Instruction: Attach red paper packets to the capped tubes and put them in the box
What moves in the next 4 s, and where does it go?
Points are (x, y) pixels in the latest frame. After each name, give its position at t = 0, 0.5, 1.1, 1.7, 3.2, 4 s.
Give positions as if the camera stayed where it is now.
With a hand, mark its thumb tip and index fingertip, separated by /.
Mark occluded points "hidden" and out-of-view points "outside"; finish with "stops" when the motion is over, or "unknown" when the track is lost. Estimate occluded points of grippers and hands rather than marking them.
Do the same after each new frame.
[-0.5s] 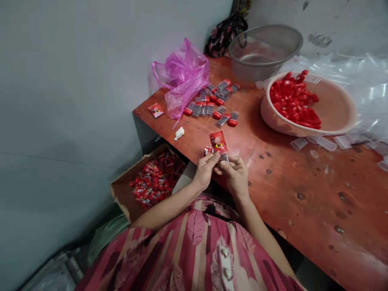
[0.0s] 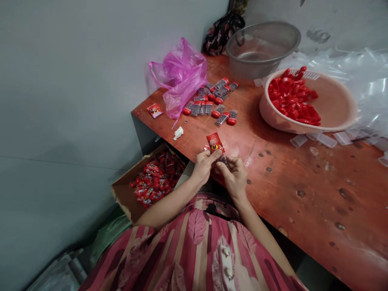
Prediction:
clear tube of dark candy with red cap: (221, 157) (217, 158) (215, 163) (215, 158) (219, 158) (216, 156)
red printed packet sleeve: (215, 143) (213, 147) (211, 153) (211, 140) (214, 146) (212, 141)
left hand: (221, 151)/(222, 155) (225, 160)/(226, 159) (225, 163)/(226, 163) (214, 149)/(222, 149) (223, 153)/(226, 155) (212, 148)/(218, 154)
right hand: (219, 163)/(225, 160) (219, 164)/(223, 162) (218, 169)/(220, 168) (215, 166)/(219, 155) (220, 165)/(224, 163) (220, 161)/(221, 157)

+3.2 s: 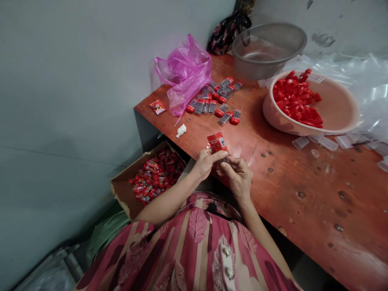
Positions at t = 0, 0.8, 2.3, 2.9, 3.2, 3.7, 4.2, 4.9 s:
clear tube of dark candy with red cap: (236, 117) (236, 117) (236, 117) (236, 117) (236, 117) (235, 117) (241, 131) (231, 152)
red printed packet sleeve: hidden hidden (218, 146) (218, 146) (220, 137) (209, 142) (202, 137) (226, 135)
left hand: (227, 152)/(229, 153) (217, 145)/(222, 153) (218, 151)/(220, 148) (217, 147)/(219, 141) (217, 144)/(217, 135) (213, 141)/(212, 147) (206, 130)/(205, 136) (228, 135)/(227, 141)
right hand: (223, 164)/(227, 161) (223, 159)/(224, 156) (231, 153)/(231, 153) (226, 142)/(231, 138) (223, 140)/(228, 133) (241, 119)/(233, 113) (242, 131)/(240, 134) (236, 154)/(231, 154)

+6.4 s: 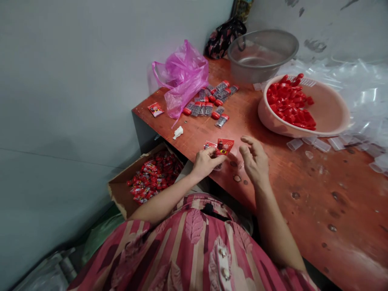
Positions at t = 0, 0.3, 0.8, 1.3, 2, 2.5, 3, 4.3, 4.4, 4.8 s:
red printed packet sleeve: (225, 146) (230, 152) (220, 136) (223, 137) (221, 136) (223, 137) (220, 139) (217, 141) (218, 143) (219, 145)
left hand: (226, 158)/(222, 160) (229, 160)/(225, 162) (219, 144)/(221, 149) (221, 148)/(222, 151) (222, 144)/(222, 148) (223, 143)/(223, 152) (224, 145)/(226, 152) (222, 146)/(223, 151) (223, 147)/(225, 152) (225, 152)/(228, 156)
right hand: (237, 147)/(236, 143) (235, 138)/(233, 142) (225, 158)/(226, 154) (227, 157)/(228, 154) (228, 159)/(223, 156) (228, 159)/(224, 157) (228, 159)/(223, 158) (225, 162)/(223, 157) (224, 163)/(223, 158) (224, 162)/(219, 162)

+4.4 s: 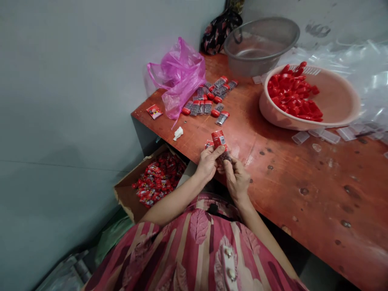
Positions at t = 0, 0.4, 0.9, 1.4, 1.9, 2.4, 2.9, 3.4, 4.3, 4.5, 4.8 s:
left hand: (224, 146)/(227, 151) (227, 151)/(230, 155) (219, 148)/(226, 153) (219, 146)/(224, 151) (220, 150)/(223, 153) (216, 149)/(219, 150) (215, 152)/(216, 149) (220, 153)/(219, 146) (222, 156)/(223, 148) stops
right hand: (227, 162)/(225, 157) (226, 161)/(221, 162) (225, 160)/(221, 163) (225, 159)/(219, 162) (222, 159)/(220, 160) (218, 162)/(221, 154) (226, 158)/(226, 152) (224, 159)/(223, 153) (225, 162)/(225, 153) stops

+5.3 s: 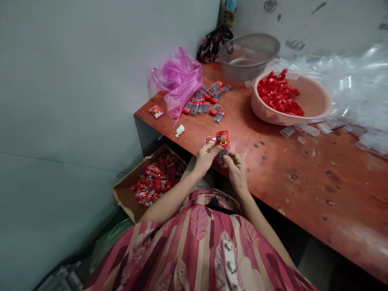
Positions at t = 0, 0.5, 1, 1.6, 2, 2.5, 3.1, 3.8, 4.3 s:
clear tube of dark candy with red cap: (223, 153) (224, 166) (220, 167) (221, 160) (221, 156) (218, 152) (219, 149) (218, 149) (222, 146)
red printed packet sleeve: (222, 140) (223, 150) (218, 153) (219, 145) (219, 143) (214, 139) (214, 136) (210, 136) (214, 134)
left hand: (221, 146)/(221, 147) (229, 158)/(227, 160) (226, 164)/(225, 166) (227, 152)/(231, 154) (226, 149)/(231, 151) (224, 140)/(225, 143) (223, 136)/(227, 140) (223, 135)/(225, 139) (230, 137)/(231, 142)
right hand: (226, 155)/(224, 152) (227, 169)/(225, 165) (224, 170)/(222, 168) (225, 162)/(223, 160) (226, 156)/(222, 157) (222, 156)/(220, 154) (223, 154)/(224, 151) (223, 155)/(224, 152) (226, 149)/(227, 149)

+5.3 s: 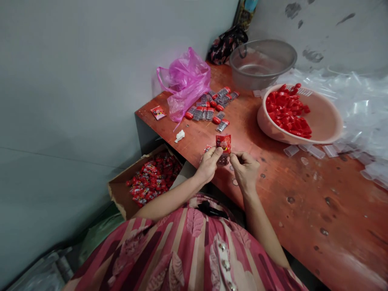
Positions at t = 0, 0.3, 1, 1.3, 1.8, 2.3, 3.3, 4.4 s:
red printed packet sleeve: (223, 145) (223, 145) (221, 135) (222, 138) (222, 140) (223, 138) (219, 138) (223, 138)
left hand: (222, 148)/(225, 152) (222, 149)/(223, 155) (220, 139)/(225, 144) (226, 142)/(228, 147) (227, 145)/(230, 150) (224, 150)/(225, 148) (218, 147)/(219, 150) (224, 145)/(225, 149)
right hand: (232, 155)/(230, 157) (231, 155)/(230, 159) (225, 159)/(225, 157) (225, 161)/(226, 161) (225, 161)/(226, 158) (225, 157)/(227, 158) stops

